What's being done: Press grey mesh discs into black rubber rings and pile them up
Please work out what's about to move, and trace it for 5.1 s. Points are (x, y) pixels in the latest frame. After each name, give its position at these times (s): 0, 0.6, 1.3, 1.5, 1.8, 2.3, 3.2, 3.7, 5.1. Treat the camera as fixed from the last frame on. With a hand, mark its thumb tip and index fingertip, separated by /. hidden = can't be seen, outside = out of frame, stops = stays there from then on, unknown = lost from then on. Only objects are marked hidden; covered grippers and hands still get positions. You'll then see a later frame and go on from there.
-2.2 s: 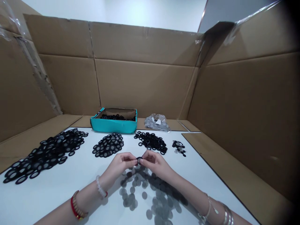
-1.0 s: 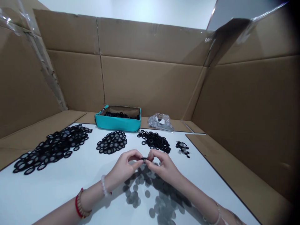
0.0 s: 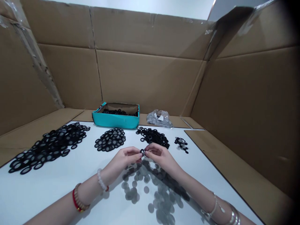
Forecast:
black rubber ring: (142, 153) (136, 153) (139, 149) (139, 149) (139, 149) (141, 152) stops
grey mesh disc: (143, 153) (144, 157) (145, 160) (145, 161) (145, 158) (146, 152) (142, 154) stops
left hand: (144, 155)/(144, 156) (140, 155)/(139, 156) (140, 149)/(140, 150) (140, 150)/(140, 151) (141, 150)/(140, 151) (143, 154)/(143, 154) (144, 154)/(142, 156) (146, 158)/(143, 160) (144, 155)/(144, 151)
right hand: (144, 152)/(145, 151) (147, 170)/(142, 161) (146, 166)/(146, 166) (145, 164)/(145, 163) (146, 159)/(145, 160) (145, 154)/(144, 150) (143, 155)/(147, 160) stops

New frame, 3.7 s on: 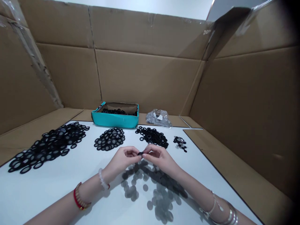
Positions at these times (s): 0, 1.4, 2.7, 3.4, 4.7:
left hand: (145, 156)/(142, 159) (143, 153)/(143, 150) (139, 153)/(142, 154) stops
right hand: (143, 154)/(145, 157) (143, 155)/(146, 159) (146, 157)/(150, 161) (144, 157)/(148, 163) (144, 155)/(146, 160)

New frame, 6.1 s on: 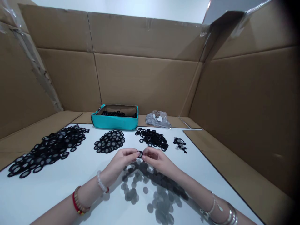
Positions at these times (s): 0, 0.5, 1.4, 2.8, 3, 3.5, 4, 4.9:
black rubber ring: (140, 154) (141, 156) (141, 153) (144, 149) (146, 150) (145, 148) stops
grey mesh disc: (140, 154) (141, 156) (141, 153) (144, 149) (146, 150) (145, 148) stops
left hand: (141, 154)/(141, 159) (142, 155)/(139, 163) (141, 152)/(143, 150) (145, 148)/(146, 145) (147, 150)/(148, 149) (146, 150)/(145, 146) stops
right hand: (141, 156)/(144, 160) (142, 158)/(147, 163) (145, 152)/(144, 158) (149, 153)/(149, 155) (148, 147)/(148, 145) (145, 149)/(148, 153) (144, 153)/(148, 156) (145, 153)/(147, 157)

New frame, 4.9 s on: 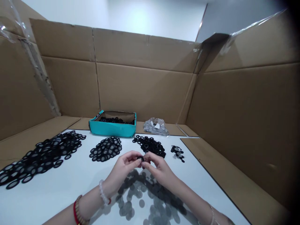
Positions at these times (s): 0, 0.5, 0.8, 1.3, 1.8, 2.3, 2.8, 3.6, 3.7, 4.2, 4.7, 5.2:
left hand: (142, 160)/(143, 157) (140, 164)/(140, 166) (140, 160)/(142, 163) (141, 158)/(140, 160) (138, 161)/(141, 164) (140, 161)/(142, 164) (143, 162)/(142, 165) (143, 161)/(142, 156) (142, 161)/(142, 157) (143, 160)/(142, 156) (143, 162)/(143, 158) (139, 162)/(143, 167)
right hand: (142, 163)/(144, 166) (143, 164)/(146, 169) (144, 163)/(147, 168) (143, 163)/(146, 167) (143, 165)/(148, 170) (142, 165)/(147, 171) (143, 162)/(145, 167) (142, 162)/(144, 167) (143, 161)/(146, 168) (141, 164)/(145, 169) (142, 164)/(149, 173) (143, 163)/(143, 165)

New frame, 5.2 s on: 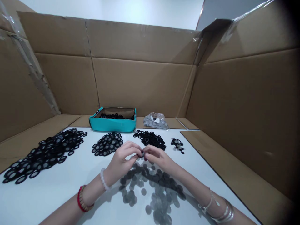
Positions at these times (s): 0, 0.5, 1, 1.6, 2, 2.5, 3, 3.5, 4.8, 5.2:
black rubber ring: hidden hidden hidden hidden hidden hidden (136, 134) (136, 134) (144, 149) (144, 150)
grey mesh disc: hidden hidden hidden hidden hidden hidden hidden (147, 165) (145, 150) (144, 150)
left hand: (139, 155)/(143, 159) (143, 152)/(142, 148) (143, 150)/(144, 149) (143, 153)/(143, 150) (141, 155)/(142, 155) (110, 134)/(111, 133) (135, 136)/(134, 136) (137, 135)/(138, 134) (145, 150)/(145, 150) (144, 150)/(145, 150)
right hand: (143, 155)/(143, 157) (143, 154)/(145, 157) (144, 153)/(147, 158) (143, 153)/(146, 159) (141, 157)/(145, 159) (142, 181)/(138, 168) (145, 173)/(143, 170) (148, 166)/(146, 168) (146, 149)/(150, 154) (146, 150)/(151, 155)

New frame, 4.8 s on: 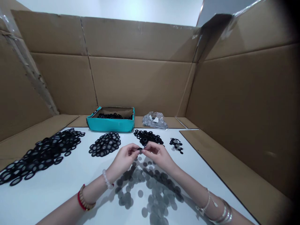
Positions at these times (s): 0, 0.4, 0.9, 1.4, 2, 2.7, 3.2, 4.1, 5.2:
left hand: (142, 150)/(142, 151) (141, 150)/(142, 150) (140, 149)/(143, 149) (141, 150)/(143, 151) (139, 154)/(141, 154) (137, 153)/(140, 155) (140, 152)/(141, 155) (140, 154)/(140, 158) (140, 152)/(137, 160)
right hand: (142, 150)/(146, 154) (143, 151)/(147, 156) (144, 151)/(149, 156) (145, 154)/(151, 159) (143, 154)/(143, 159) (143, 155)/(147, 161) stops

